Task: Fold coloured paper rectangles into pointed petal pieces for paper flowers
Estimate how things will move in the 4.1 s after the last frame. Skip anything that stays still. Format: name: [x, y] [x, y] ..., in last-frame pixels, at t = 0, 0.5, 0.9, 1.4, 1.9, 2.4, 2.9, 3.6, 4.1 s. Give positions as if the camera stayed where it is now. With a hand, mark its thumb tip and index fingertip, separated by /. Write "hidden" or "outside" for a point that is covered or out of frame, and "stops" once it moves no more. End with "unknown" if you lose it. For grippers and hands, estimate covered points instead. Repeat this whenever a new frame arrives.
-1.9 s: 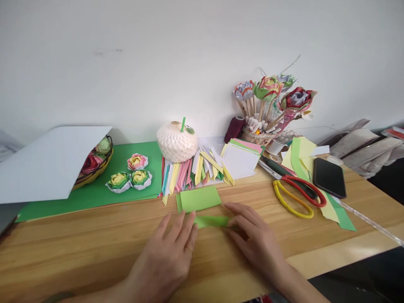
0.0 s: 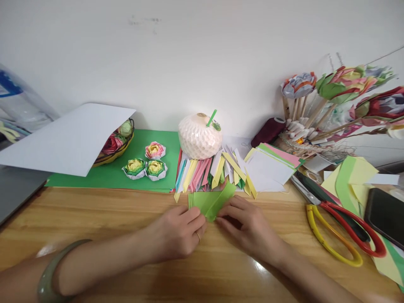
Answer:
green paper rectangle: [220, 202] [219, 201] [220, 200] [219, 200] [219, 199] [220, 201] [225, 226] [224, 235] [224, 234]
left hand: [204, 226]/[201, 227] [204, 223]/[199, 227] [205, 224]/[208, 221] [205, 225]/[207, 221] [206, 223]/[206, 220] [206, 222]/[204, 221] [204, 211]/[203, 208] [205, 221]/[213, 216] [203, 219]/[214, 214]
right hand: [220, 215]/[218, 222] [220, 211]/[220, 220] [219, 211]/[220, 219] [219, 210]/[222, 218] [219, 210]/[222, 217] [224, 209]/[222, 203] [231, 211]/[226, 209] [225, 214]/[228, 205] [224, 210]/[226, 206]

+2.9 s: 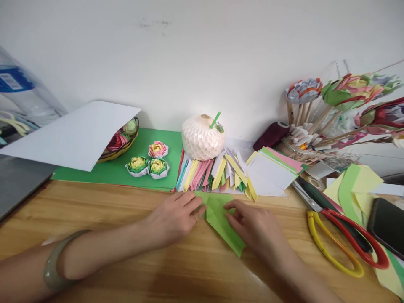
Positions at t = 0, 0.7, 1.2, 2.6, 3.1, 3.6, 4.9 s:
green paper rectangle: [224, 227] [223, 236] [222, 236] [221, 236] [222, 236] [222, 236] [222, 203]
left hand: [203, 211]/[203, 209] [204, 222]/[212, 217] [203, 219]/[214, 215] [203, 217]/[213, 213] [204, 217]/[213, 212] [202, 216]/[212, 212] [204, 221]/[213, 218]
right hand: [230, 213]/[226, 211] [224, 216]/[228, 207] [224, 211]/[226, 207] [224, 216]/[219, 218] [223, 217]/[217, 217] [226, 217]/[214, 212] [226, 219]/[222, 221]

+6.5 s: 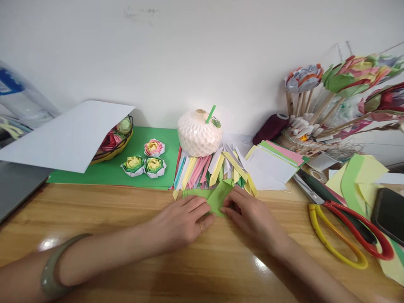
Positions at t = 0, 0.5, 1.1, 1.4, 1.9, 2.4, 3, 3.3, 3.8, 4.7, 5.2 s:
green paper rectangle: [219, 198] [220, 199] [221, 199] [220, 199] [209, 197] [208, 198] [213, 222] [212, 228] stops
left hand: [212, 220]/[210, 217] [209, 220]/[210, 216] [204, 216]/[209, 213] [204, 215]/[209, 212] [199, 204]/[199, 203] [190, 183]/[197, 199] [205, 207]/[204, 202] [203, 206]/[203, 203] [205, 210]/[206, 207] [202, 208]/[206, 210] [197, 214]/[204, 210]
right hand: [226, 206]/[229, 210] [233, 215]/[232, 221] [241, 194]/[231, 183] [233, 199]/[228, 197] [226, 226]/[211, 211] [214, 244]/[200, 211] [221, 205]/[219, 199] [220, 207]/[219, 215] [220, 207]/[214, 210] [221, 215]/[210, 213] [243, 226]/[238, 233]

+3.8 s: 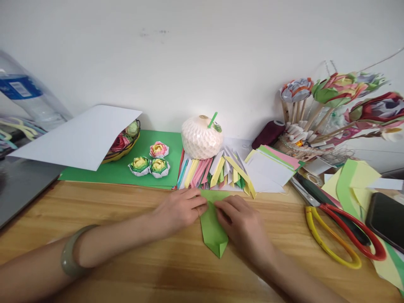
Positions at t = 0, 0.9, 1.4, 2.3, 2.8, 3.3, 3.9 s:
green paper rectangle: [213, 227] [212, 230] [213, 228] [213, 207] [212, 205] [210, 201] [209, 201]
left hand: [206, 208]/[207, 207] [204, 207]/[207, 209] [199, 212]/[206, 210] [205, 213]/[201, 216] [203, 209]/[200, 215] [203, 205]/[202, 209] [201, 201]/[199, 205]
right hand: [220, 207]/[215, 209] [221, 214]/[211, 212] [242, 224]/[238, 231] [234, 213]/[229, 212] [229, 212]/[225, 217] [226, 208]/[221, 211] [225, 203]/[225, 210]

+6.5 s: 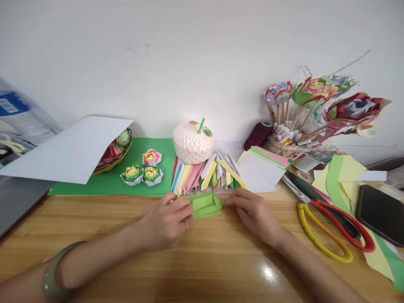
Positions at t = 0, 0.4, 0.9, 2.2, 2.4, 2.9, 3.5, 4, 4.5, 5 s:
left hand: [190, 217]/[191, 221] [192, 218]/[193, 219] [190, 212]/[195, 216] [193, 214]/[194, 211] [193, 215]/[190, 212] [192, 211]/[190, 215] [190, 210]/[190, 214] [189, 206]/[190, 212] [189, 206]/[189, 212] [186, 206]/[185, 212]
right hand: [235, 202]/[221, 205] [223, 205]/[215, 203] [221, 202]/[222, 206] [216, 211]/[207, 210] [216, 211]/[211, 210] [216, 207]/[216, 213] [214, 203]/[216, 212] stops

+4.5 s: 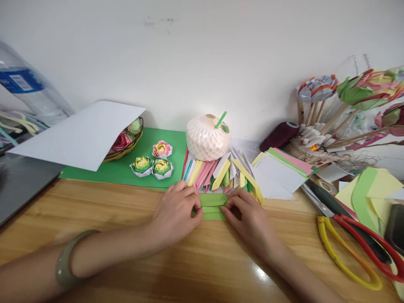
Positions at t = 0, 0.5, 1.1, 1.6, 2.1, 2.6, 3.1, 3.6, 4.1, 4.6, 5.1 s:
left hand: [198, 206]/[198, 212] [195, 205]/[194, 211] [205, 221]/[212, 212] [204, 224]/[212, 213] [200, 221]/[205, 213] [194, 219]/[200, 215] [202, 213]/[199, 214] [203, 211]/[199, 214] [200, 206]/[194, 209] [195, 206]/[195, 204] [208, 216]/[205, 219]
right hand: [226, 205]/[228, 213] [227, 206]/[228, 213] [228, 205]/[229, 213] [235, 206]/[229, 201] [213, 244]/[214, 207] [232, 227]/[226, 205] [220, 221]/[215, 219] [218, 218]/[214, 215] [223, 209]/[222, 218] [225, 213]/[225, 215] [215, 223]/[209, 224]

